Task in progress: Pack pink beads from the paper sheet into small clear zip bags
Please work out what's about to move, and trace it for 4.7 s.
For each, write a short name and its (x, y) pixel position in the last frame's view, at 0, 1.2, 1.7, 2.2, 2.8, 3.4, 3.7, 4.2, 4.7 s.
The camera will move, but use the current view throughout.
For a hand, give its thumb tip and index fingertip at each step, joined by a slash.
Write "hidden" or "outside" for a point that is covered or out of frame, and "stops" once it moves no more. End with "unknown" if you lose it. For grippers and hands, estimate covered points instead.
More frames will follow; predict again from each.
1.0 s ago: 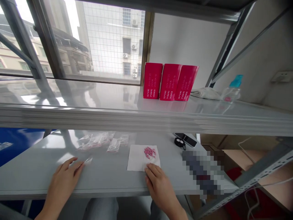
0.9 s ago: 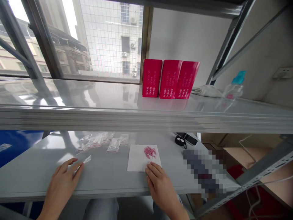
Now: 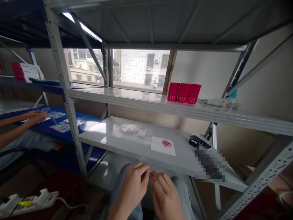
small clear zip bag: (146, 167) (149, 142) (148, 142) (146, 143) (145, 146) (146, 153) (148, 150) (157, 145) (154, 142)
left hand: (148, 171)/(154, 173) (154, 146)/(153, 139) (152, 146)/(152, 139) (149, 147)/(149, 140) (147, 149)/(147, 142) (150, 156)/(150, 148) (154, 154)/(153, 144) (163, 146)/(161, 139) (158, 141)/(157, 138)
right hand: (156, 188)/(146, 178) (172, 146)/(170, 146) (172, 145)/(170, 147) (174, 146)/(171, 146) (172, 147)/(169, 147) (169, 148)/(166, 148) (168, 146)/(166, 149) (160, 139)/(158, 141) (171, 145)/(168, 145)

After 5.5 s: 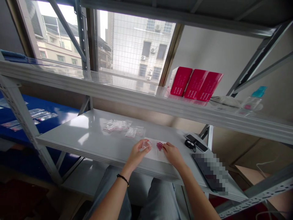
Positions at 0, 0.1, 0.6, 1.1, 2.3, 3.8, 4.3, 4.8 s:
small clear zip bag: (145, 147) (145, 147) (145, 153) (144, 165) (144, 180) (128, 151) stops
small clear zip bag: hidden hidden hidden hidden hidden hidden (117, 125) (126, 146)
left hand: (150, 147)/(149, 141) (151, 148)/(149, 142) (148, 145)/(151, 146) (142, 158)/(142, 163) (140, 172)/(142, 174) (117, 130)/(119, 125) (115, 128)/(117, 126) (127, 143)/(130, 144)
right hand: (164, 147)/(162, 150) (164, 145)/(162, 147) (153, 145)/(147, 144) (152, 162)/(149, 163) (150, 173)/(149, 178) unknown

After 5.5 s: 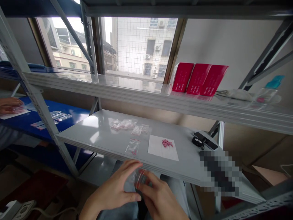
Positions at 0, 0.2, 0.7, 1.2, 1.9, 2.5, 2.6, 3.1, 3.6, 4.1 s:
small clear zip bag: (136, 180) (138, 184) (155, 161) (159, 149) (159, 146) (156, 145) (156, 145) (157, 145) (156, 157) (150, 171)
left hand: (139, 198)/(144, 167) (142, 207)/(149, 174) (166, 172)/(164, 157) (167, 154)/(165, 145) (165, 148)/(163, 141) (161, 144)/(160, 139) (161, 144)/(160, 139) (163, 146)/(161, 140) (159, 147)/(164, 152) (145, 162)/(146, 169)
right hand: (147, 196)/(134, 188) (148, 203)/(138, 204) (176, 145)/(173, 144) (173, 144)/(171, 146) (173, 137)/(170, 136) (172, 143)/(169, 144) (172, 143)/(169, 143) (172, 136)/(170, 137) (164, 149)/(159, 151) (158, 165)/(156, 160)

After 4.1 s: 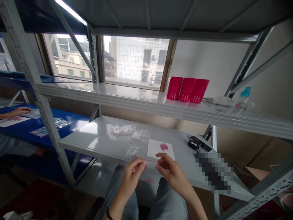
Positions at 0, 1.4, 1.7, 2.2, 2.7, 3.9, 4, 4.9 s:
small clear zip bag: (150, 172) (144, 170) (120, 149) stops
small clear zip bag: hidden hidden hidden hidden (127, 128) (142, 183) (142, 184) (152, 151)
left hand: (145, 163)/(146, 169) (137, 152)/(133, 164) (123, 139)/(121, 145) (122, 140)/(122, 136) (128, 129)/(128, 132) (147, 202)/(152, 169) (148, 204)/(153, 172) (159, 153)/(159, 148)
right hand: (157, 164)/(155, 161) (157, 156)/(160, 165) (172, 148)/(170, 146) (171, 146)/(169, 147) (175, 150)/(174, 150) (152, 197)/(143, 196) (152, 198)/(145, 201) (170, 150)/(165, 148)

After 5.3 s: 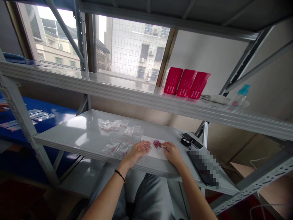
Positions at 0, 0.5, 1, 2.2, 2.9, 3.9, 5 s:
small clear zip bag: (145, 148) (145, 148) (145, 149) (144, 148) (144, 149) (143, 158) (140, 172)
left hand: (150, 149)/(151, 144) (150, 150)/(152, 145) (151, 151)/(152, 145) (149, 148)/(151, 144) (150, 149)/(151, 144) (144, 148)/(151, 152) (142, 162)/(142, 167)
right hand: (165, 147)/(160, 146) (160, 146)/(158, 146) (160, 145)/(158, 147) (159, 145)/(157, 146) (158, 143)/(157, 145) (151, 149)/(148, 153) (145, 164)/(145, 168)

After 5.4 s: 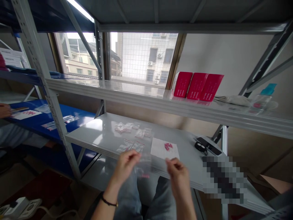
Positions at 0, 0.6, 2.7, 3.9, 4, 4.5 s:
small clear zip bag: (144, 166) (135, 150) stops
left hand: (137, 153)/(135, 161) (138, 139)/(137, 139) (165, 147)/(165, 142) (165, 149)/(165, 145) stops
right hand: (171, 162)/(175, 170) (193, 177)/(193, 174) (194, 212)/(191, 207) (173, 148)/(170, 148) (172, 147)/(170, 148) (171, 146)/(170, 148)

